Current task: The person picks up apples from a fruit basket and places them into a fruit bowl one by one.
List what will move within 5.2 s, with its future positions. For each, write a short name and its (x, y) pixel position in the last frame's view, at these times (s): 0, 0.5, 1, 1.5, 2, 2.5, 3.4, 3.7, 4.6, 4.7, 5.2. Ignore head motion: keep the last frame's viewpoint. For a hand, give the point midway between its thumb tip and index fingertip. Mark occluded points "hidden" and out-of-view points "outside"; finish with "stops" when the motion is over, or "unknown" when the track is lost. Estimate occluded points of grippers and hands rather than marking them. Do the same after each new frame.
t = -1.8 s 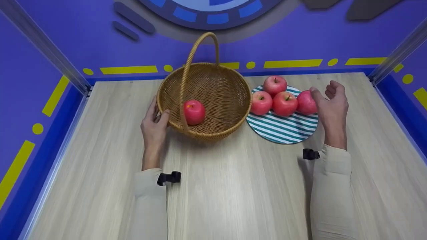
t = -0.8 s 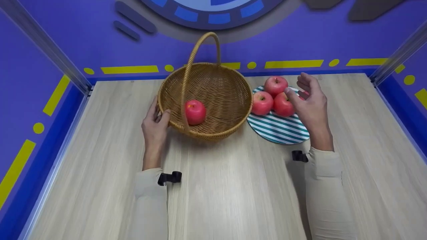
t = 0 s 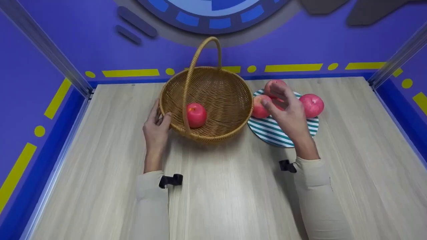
red apple: (195, 115) (195, 115) (195, 115) (195, 115) (195, 115) (195, 115) (195, 115) (201, 115) (215, 126) (215, 125) (215, 116)
right hand: (268, 96) (241, 104) (222, 111) (216, 113) (216, 116) (215, 119) (212, 120) (211, 121) (212, 126) (212, 125) (215, 118)

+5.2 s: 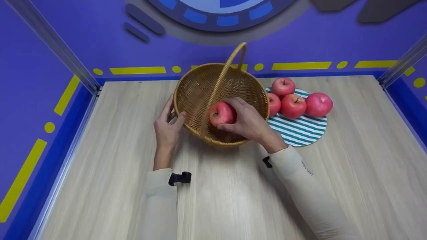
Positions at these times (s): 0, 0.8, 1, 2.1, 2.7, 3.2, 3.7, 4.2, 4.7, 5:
red apple: (222, 115) (233, 101) (239, 99) (270, 94) (289, 92) (297, 98) (301, 105) (305, 109) (302, 118) (302, 123)
left hand: (181, 106) (177, 107) (177, 107) (176, 108) (173, 111) (175, 108) (174, 106) stops
right hand: (222, 116) (236, 103) (243, 101) (275, 95) (293, 94) (301, 99) (307, 106) (311, 108) (307, 118) (308, 122)

